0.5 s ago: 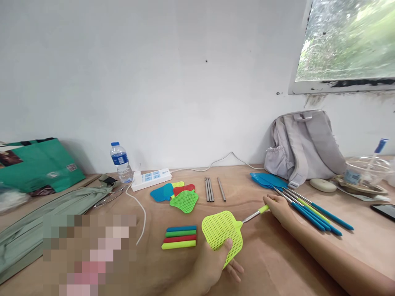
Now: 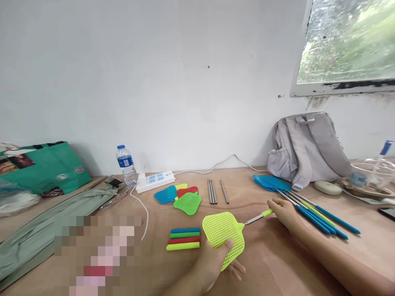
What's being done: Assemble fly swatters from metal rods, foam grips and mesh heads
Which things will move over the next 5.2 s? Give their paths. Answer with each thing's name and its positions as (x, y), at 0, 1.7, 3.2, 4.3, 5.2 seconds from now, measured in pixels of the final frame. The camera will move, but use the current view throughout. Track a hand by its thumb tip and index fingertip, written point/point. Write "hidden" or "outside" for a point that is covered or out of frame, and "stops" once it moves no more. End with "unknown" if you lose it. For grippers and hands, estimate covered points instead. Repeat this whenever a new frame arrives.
yellow-green fly swatter: (239, 226) hidden (300, 198) stops
silver metal rod: (224, 191) (224, 191) (238, 224) (238, 233) (244, 233)
green foam grip: (185, 235) (185, 235) (185, 235) (189, 229) (218, 244)
left hand: (235, 238)/(230, 234) (241, 246)/(244, 258) (186, 233)/(191, 236) (191, 230)/(194, 229) (217, 236)/(215, 246)

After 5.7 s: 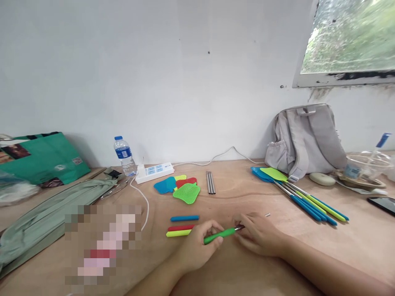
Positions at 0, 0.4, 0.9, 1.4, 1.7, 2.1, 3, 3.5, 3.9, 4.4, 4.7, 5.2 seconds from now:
silver metal rod: (250, 222) (251, 231) (238, 224) (242, 238) hidden hidden hidden hidden (261, 204) (252, 203) (251, 208) (247, 208)
green foam grip: (220, 235) (227, 241) (217, 230) (225, 243) (225, 244) (223, 243) (240, 216) (248, 205) (278, 195) (280, 204) (277, 208) (274, 207)
green mesh swatter head: (188, 193) (188, 193) (188, 193) (188, 193) (188, 193) (188, 193) (189, 190) (188, 193) (174, 184) (203, 203) (207, 210) (208, 212)
left hand: (221, 238)/(223, 235) (229, 245)/(226, 247) (223, 233)/(219, 233) (230, 247)/(224, 248) (230, 248)/(226, 253) (180, 214)/(184, 216) (180, 197)/(186, 187) (185, 202)/(187, 193) (170, 190)/(171, 187) (197, 202)/(195, 201) (201, 209)/(200, 204) (202, 210)/(203, 204)
right hand: (240, 234)/(235, 229) (242, 238)/(233, 231) (240, 230)/(237, 228) (241, 238)/(240, 244) (237, 241)/(236, 246) (236, 241)/(238, 246) (239, 222)/(248, 226) (238, 215)/(251, 220) (255, 192)/(256, 212) (250, 201)/(247, 202) (249, 206)/(248, 206) (246, 205)/(245, 207)

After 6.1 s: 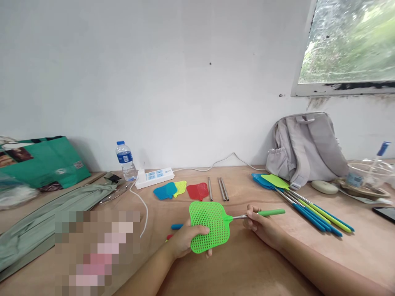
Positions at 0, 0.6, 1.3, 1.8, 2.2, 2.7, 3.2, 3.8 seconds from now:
silver metal rod: (246, 216) (254, 220) (249, 219) (249, 221) (250, 220) (253, 223) (275, 185) (286, 196)
green foam grip: (272, 212) (276, 211) (265, 208) (261, 212) (267, 210) (279, 222) (291, 195) hidden
green mesh swatter head: (209, 225) (218, 241) (221, 241) (221, 244) (219, 241) (218, 230) (252, 168) (270, 179)
left hand: (210, 231)/(215, 226) (227, 248)/(236, 257) (231, 246)/(232, 256) (235, 249)/(232, 257) (232, 245)/(229, 254) (217, 228)/(221, 232) (177, 217)/(173, 228) (182, 213)/(178, 224)
right hand: (248, 212)/(254, 219) (254, 207)/(257, 221) (259, 196)/(264, 199) (254, 202)/(267, 209) (258, 201)/(271, 210) (275, 224)/(275, 222) (287, 199)/(285, 196) (286, 203)/(283, 191)

